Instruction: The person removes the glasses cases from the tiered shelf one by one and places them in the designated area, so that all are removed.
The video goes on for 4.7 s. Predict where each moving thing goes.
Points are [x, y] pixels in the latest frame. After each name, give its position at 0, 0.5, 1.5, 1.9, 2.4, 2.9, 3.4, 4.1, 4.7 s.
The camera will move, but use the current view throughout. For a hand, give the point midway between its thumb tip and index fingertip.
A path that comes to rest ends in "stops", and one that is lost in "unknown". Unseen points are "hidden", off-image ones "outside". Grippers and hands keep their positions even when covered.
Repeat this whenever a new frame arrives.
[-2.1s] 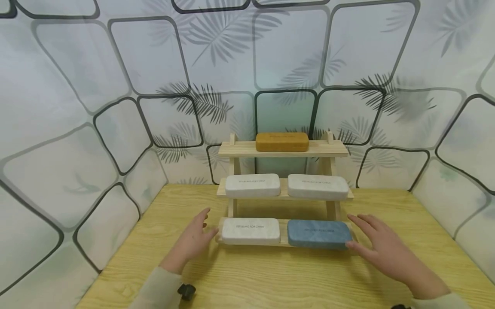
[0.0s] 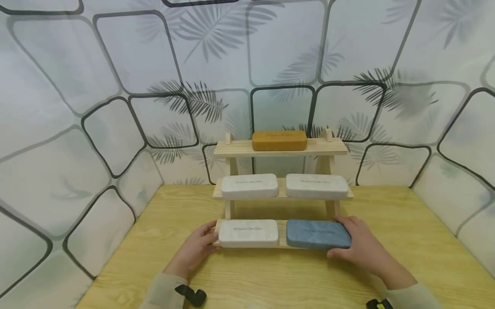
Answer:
blue glasses case: [319, 234] [320, 234] [325, 238] [332, 236] [336, 236] [350, 231] [364, 227] [380, 222] [382, 219]
right hand: [329, 233] [330, 234] [333, 235] [341, 232] [346, 231] [358, 226] [372, 223] [391, 219] [395, 218]

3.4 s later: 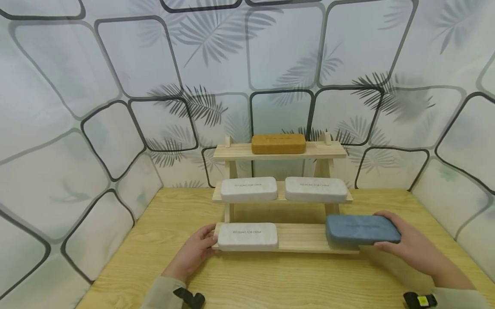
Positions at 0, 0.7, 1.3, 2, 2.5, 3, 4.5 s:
blue glasses case: [363, 230] [379, 225] [381, 223] [372, 217] [371, 215] [371, 212] [372, 209]
right hand: [371, 226] [390, 222] [394, 221] [384, 215] [381, 212] [381, 208] [388, 206]

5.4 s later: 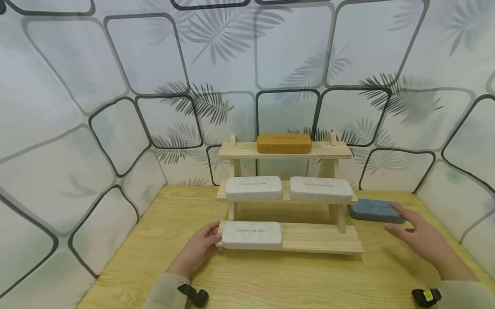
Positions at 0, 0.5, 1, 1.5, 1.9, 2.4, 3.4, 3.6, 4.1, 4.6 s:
right hand: [386, 212] [369, 217] [347, 223] [316, 232] [295, 235] [283, 230] [268, 232] [266, 233] [261, 237] [261, 236]

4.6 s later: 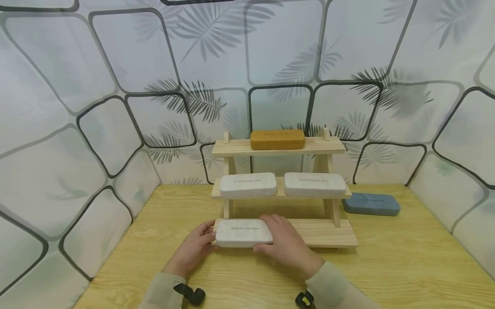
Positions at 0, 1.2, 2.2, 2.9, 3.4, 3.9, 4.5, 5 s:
white glasses case: [244, 233] [255, 233] [266, 228] [278, 228] [289, 228] [306, 228] [319, 228] [334, 226]
right hand: [256, 233] [266, 231] [276, 226] [288, 224] [299, 225] [316, 225] [330, 225] [344, 223]

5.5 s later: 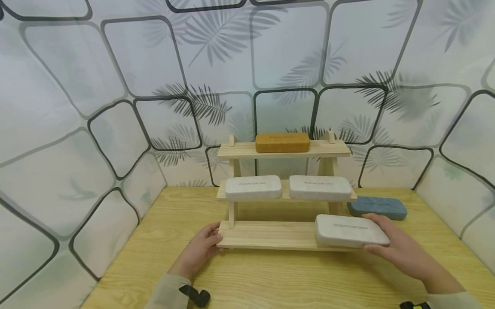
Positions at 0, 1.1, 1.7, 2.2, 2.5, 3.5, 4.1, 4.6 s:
white glasses case: [351, 231] [373, 229] [383, 228] [392, 227] [391, 228] [383, 223] stops
right hand: [362, 228] [384, 227] [393, 227] [403, 226] [401, 226] [392, 222] stops

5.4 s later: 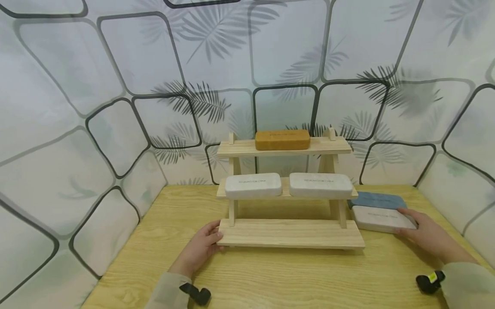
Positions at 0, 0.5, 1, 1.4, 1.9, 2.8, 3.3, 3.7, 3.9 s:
white glasses case: [384, 219] [382, 219] [381, 220] [374, 221] stops
right hand: [394, 217] [393, 217] [393, 215] [395, 212] [388, 204] [371, 201] [365, 199] [356, 193] [352, 190]

